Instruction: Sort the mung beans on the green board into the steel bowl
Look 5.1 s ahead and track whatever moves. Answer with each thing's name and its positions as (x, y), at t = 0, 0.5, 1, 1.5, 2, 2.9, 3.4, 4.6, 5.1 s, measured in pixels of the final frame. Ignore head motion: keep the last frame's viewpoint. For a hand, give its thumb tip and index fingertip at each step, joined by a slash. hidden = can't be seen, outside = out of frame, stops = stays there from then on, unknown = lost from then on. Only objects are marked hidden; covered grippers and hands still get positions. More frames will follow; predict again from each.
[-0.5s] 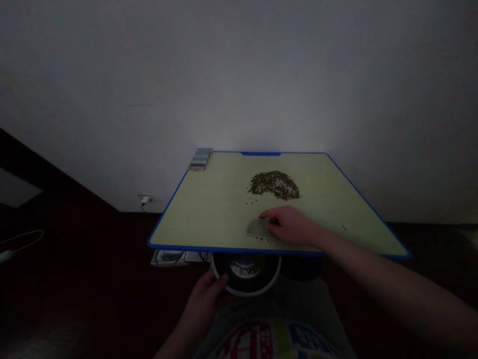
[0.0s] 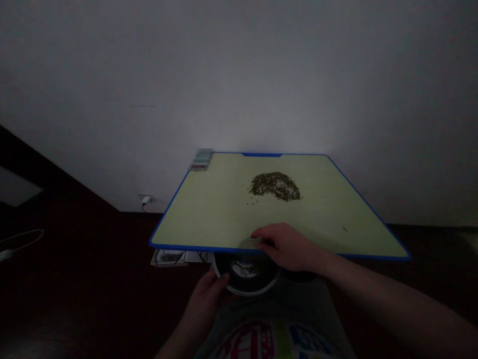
clear plastic protractor: (252, 245) (263, 215) (265, 211) (271, 209) (269, 209) (274, 204) (272, 201) stops
right hand: (262, 243)/(251, 238) (270, 214)/(263, 203) (272, 210)/(266, 200) (279, 208)/(272, 198) (277, 209)/(270, 200) (281, 204)/(275, 194) (281, 201)/(273, 192) stops

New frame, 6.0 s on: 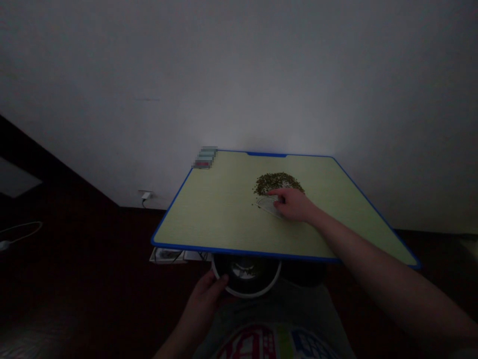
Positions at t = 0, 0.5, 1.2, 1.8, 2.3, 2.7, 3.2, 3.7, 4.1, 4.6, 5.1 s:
clear plastic protractor: (268, 203) (262, 204) (249, 233) (248, 246) (256, 247) (271, 241) (271, 238) (272, 236) (284, 235) (309, 220) (326, 214)
steel bowl: (246, 273) (241, 274) (243, 286) (249, 283) (255, 283) (250, 280) (259, 287) (261, 278) stops
steel bowl: (303, 273) (303, 273) (303, 273) (303, 273) (303, 273) (303, 273) (303, 273) (303, 273) (303, 273) (304, 273) (289, 277)
left hand: (229, 274)/(232, 268) (227, 274)/(229, 270) (224, 271)/(228, 266) (226, 271)/(229, 267) (225, 273)/(227, 270) (224, 278)/(223, 276) (223, 278)/(221, 278) unknown
right hand: (276, 203)/(267, 195) (270, 202)/(261, 194) (260, 230)/(244, 223) (259, 244)/(241, 237) (269, 246)/(251, 236) (282, 242)/(266, 230) (283, 241)/(267, 229) (283, 239)/(269, 227) (296, 240)/(282, 226) (317, 222)/(308, 210) (333, 215)/(325, 206)

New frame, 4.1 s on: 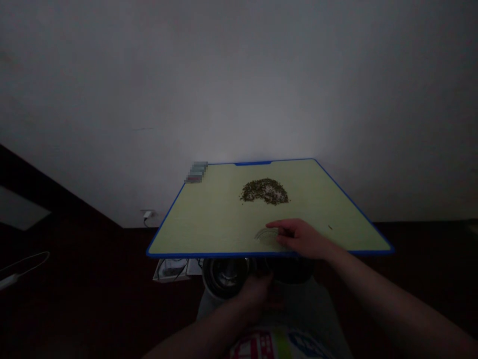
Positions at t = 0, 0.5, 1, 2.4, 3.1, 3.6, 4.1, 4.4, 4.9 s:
clear plastic protractor: (267, 235) (291, 219) (308, 212) (292, 209) (279, 207) (263, 203) (255, 202) (252, 205) (243, 211)
steel bowl: (291, 270) (290, 271) (270, 274) (252, 274) (252, 274) (249, 273) (246, 275) (244, 273) (243, 271)
left hand: (273, 267)/(274, 272) (273, 269)/(277, 270) (251, 276)/(253, 276) (235, 279)/(236, 281) (233, 279)/(231, 279) (230, 278)/(230, 279) (227, 277)/(229, 279) stops
right hand: (277, 238)/(265, 228) (298, 220)/(290, 211) (313, 213)/(308, 205) (298, 209)/(292, 201) (285, 208)/(279, 200) (272, 203)/(264, 196) (264, 200)/(256, 194) (260, 201)/(250, 195) (252, 209)/(240, 205)

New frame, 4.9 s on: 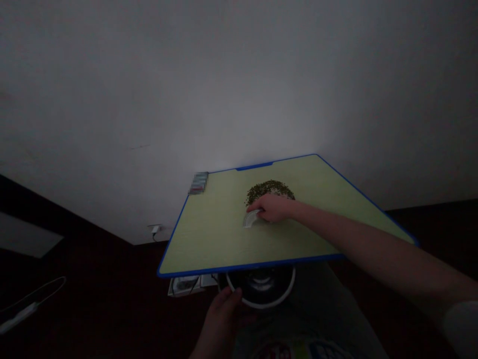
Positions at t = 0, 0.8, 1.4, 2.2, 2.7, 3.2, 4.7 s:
clear plastic protractor: (252, 217) (258, 253) (246, 241) (305, 222) (276, 237) (278, 249) (304, 217)
steel bowl: (261, 283) (265, 283) (258, 283) (269, 283) (274, 280) (276, 280) (321, 277)
left hand: (244, 288)/(244, 288) (248, 291)/(250, 291) (242, 292)/(243, 292) (253, 290)/(254, 290) (256, 285)/(259, 287) (259, 285)/(260, 286) (296, 278)/(303, 280)
right hand: (260, 215)/(248, 212) (268, 249)/(250, 246) (255, 236)/(242, 230) (312, 221)/(300, 213) (287, 233)/(271, 227) (288, 245)/(270, 241) (311, 216)/(302, 207)

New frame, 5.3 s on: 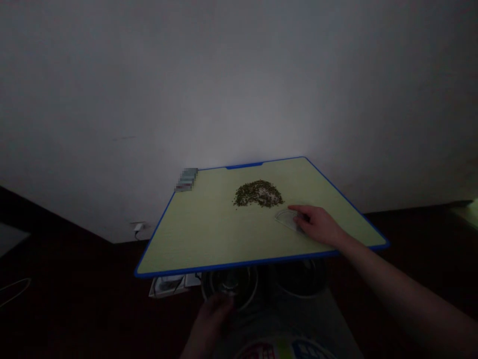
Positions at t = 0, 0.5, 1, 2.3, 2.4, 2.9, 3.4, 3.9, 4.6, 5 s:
clear plastic protractor: (288, 218) (287, 218) (288, 218) (257, 206) (257, 206) (269, 212) (272, 216) (274, 214) (270, 220) (272, 215)
steel bowl: (230, 285) (230, 288) (231, 290) (239, 294) (239, 294) (240, 293) (241, 294) stops
left hand: (233, 294)/(232, 303) (217, 294)/(217, 298) (217, 296)/(214, 295) (218, 302)/(218, 298) (218, 302)/(219, 296) (220, 299)/(221, 293) (220, 301)/(223, 295) stops
right hand: (295, 218)/(288, 209) (295, 218)/(288, 209) (295, 216)/(289, 208) (260, 204)/(256, 198) (259, 204)/(255, 197) (277, 212)/(272, 204) (280, 214)/(272, 206) (281, 213)/(273, 205) (277, 218)/(270, 210) (278, 215)/(273, 207)

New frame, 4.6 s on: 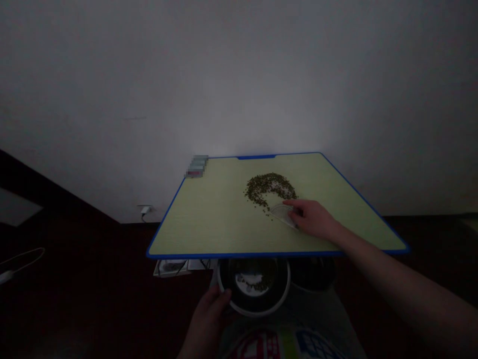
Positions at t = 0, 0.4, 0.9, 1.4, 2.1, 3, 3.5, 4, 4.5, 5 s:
clear plastic protractor: (283, 213) (284, 209) (281, 210) (280, 207) (281, 211) (280, 209) (279, 210) (275, 209) (271, 208) (265, 206)
right hand: (290, 212)/(282, 204) (292, 209)/(286, 201) (290, 209)/(282, 201) (289, 207)/(281, 198) (290, 211)/(282, 202) (288, 208)/(281, 200) (286, 208)/(279, 201) (282, 206)/(274, 198) (276, 206)/(270, 197) (271, 204)/(262, 197)

